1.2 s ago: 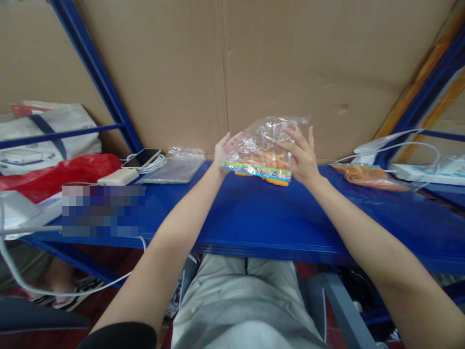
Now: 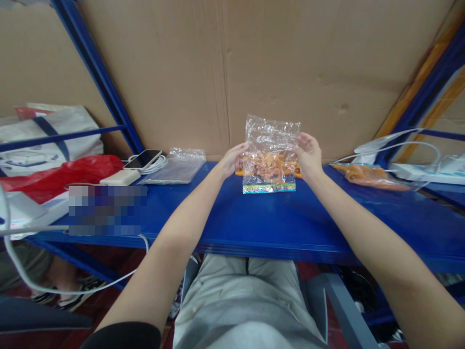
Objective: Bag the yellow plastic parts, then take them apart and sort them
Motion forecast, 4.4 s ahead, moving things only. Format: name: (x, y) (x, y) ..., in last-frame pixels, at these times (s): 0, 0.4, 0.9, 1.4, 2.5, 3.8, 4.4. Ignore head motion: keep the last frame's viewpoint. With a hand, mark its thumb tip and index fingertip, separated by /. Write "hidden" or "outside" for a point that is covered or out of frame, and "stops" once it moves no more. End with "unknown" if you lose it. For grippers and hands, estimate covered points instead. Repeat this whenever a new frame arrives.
clear plastic bag with colorful header strip: (270, 155) (264, 163) (268, 167) (274, 162) (273, 139) (270, 140) (275, 141)
left hand: (250, 148)/(253, 143) (248, 145)/(250, 144) (248, 141)/(247, 149) (252, 143)/(253, 149) (257, 162)/(255, 167) (254, 163)/(253, 168) (248, 155)/(247, 163)
right hand: (287, 146)/(293, 133) (287, 148)/(288, 148) (295, 140)/(298, 148) (303, 138)/(303, 146) (302, 152)/(304, 152) (276, 154)/(284, 163) (286, 144)/(284, 154)

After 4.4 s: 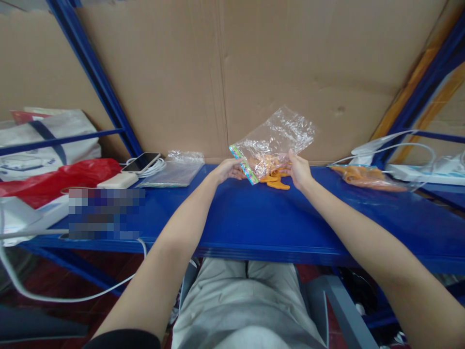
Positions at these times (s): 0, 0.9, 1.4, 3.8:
clear plastic bag with colorful header strip: (272, 143) (264, 181) (261, 170) hidden
left hand: (247, 157)/(246, 165) (243, 161)/(244, 152) (236, 152)/(230, 139) unknown
right hand: (284, 147)/(282, 156) (278, 158)/(280, 163) (273, 160)/(271, 163) (269, 180)/(263, 169)

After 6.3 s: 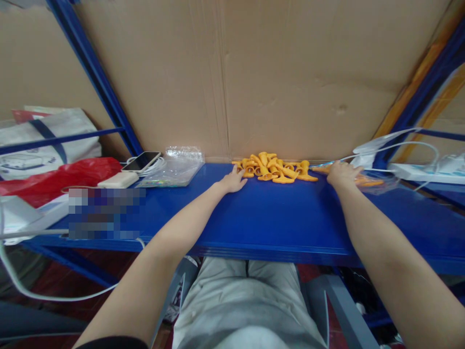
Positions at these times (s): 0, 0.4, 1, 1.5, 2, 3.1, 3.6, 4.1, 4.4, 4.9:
clear plastic bag with blue header strip: (355, 175) (328, 169) (282, 157) (274, 160) (278, 164) (275, 161) (283, 155) (287, 145) (286, 135) (275, 131)
left hand: (246, 180)/(244, 170) (247, 179)/(245, 169) (247, 178)/(246, 163) (253, 166)/(254, 151) (257, 164)/(257, 166) (256, 160)/(258, 163) (263, 146)/(265, 151) (278, 131)/(279, 139) (273, 118)/(273, 122) (255, 110)/(256, 110)

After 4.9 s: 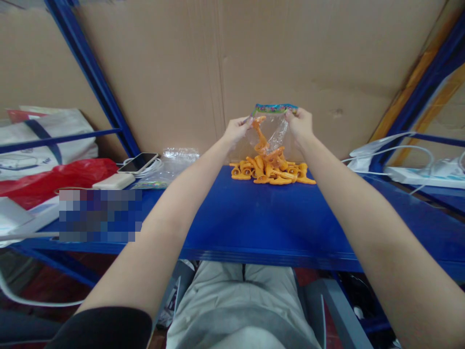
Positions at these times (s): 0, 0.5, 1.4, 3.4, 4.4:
clear plastic bag with blue header strip: (272, 134) (261, 134) (264, 128) hidden (173, 167)
left hand: (252, 113)/(254, 113) (248, 128)/(244, 127) (247, 118)/(249, 119) unknown
right hand: (280, 103)/(278, 111) (271, 104)/(269, 112) (277, 122)/(280, 118) (266, 176)/(262, 162) (265, 176)/(262, 162)

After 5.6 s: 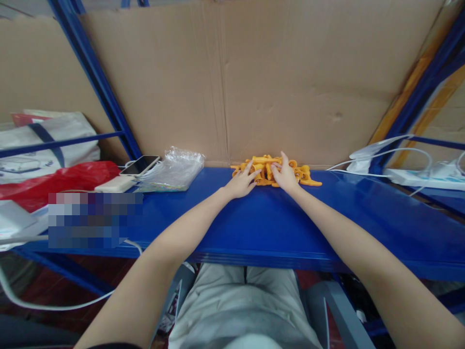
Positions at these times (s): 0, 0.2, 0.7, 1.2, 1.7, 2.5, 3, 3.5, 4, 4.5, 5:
yellow plastic part: hidden hidden (245, 165) (248, 166) (245, 159) (246, 159) (244, 159) (244, 158) (244, 158) (222, 161) (219, 174)
left hand: (255, 183)/(260, 170) (256, 180)/(260, 165) (249, 172)/(254, 163) (246, 164)/(251, 164) (250, 155)/(247, 151) (247, 155)/(243, 146) (243, 154)/(242, 148) (243, 154)/(243, 149) (242, 151)/(241, 150) (221, 152)/(221, 152) (220, 170)/(216, 165)
right hand: (272, 164)/(276, 150) (275, 161)/(275, 151) (254, 178)/(241, 165) (258, 179)/(245, 163) (266, 169)/(259, 158) (264, 168)/(261, 163) (262, 167)/(261, 164) (268, 162)/(260, 158) (265, 167)/(260, 163) (266, 169)/(265, 164) (265, 173)/(262, 169)

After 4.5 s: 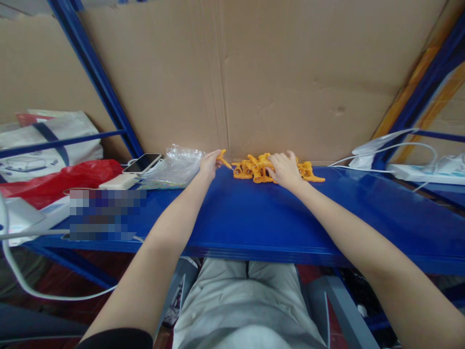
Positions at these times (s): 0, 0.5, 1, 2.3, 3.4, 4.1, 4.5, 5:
yellow plastic part: (223, 158) (221, 171) (220, 166) hidden (207, 164) stops
yellow plastic part: hidden hidden hidden hidden (327, 169) (318, 166) (313, 163) (313, 163)
left hand: (222, 149)/(222, 149) (221, 167)/(217, 162) (223, 174)/(222, 173) unknown
right hand: (268, 166)/(266, 160) (266, 169)/(263, 166) (266, 171)/(264, 167) (266, 171)/(263, 168) (327, 172)/(334, 167) (324, 163)/(320, 161) (316, 168)/(311, 170) (307, 169)/(309, 169)

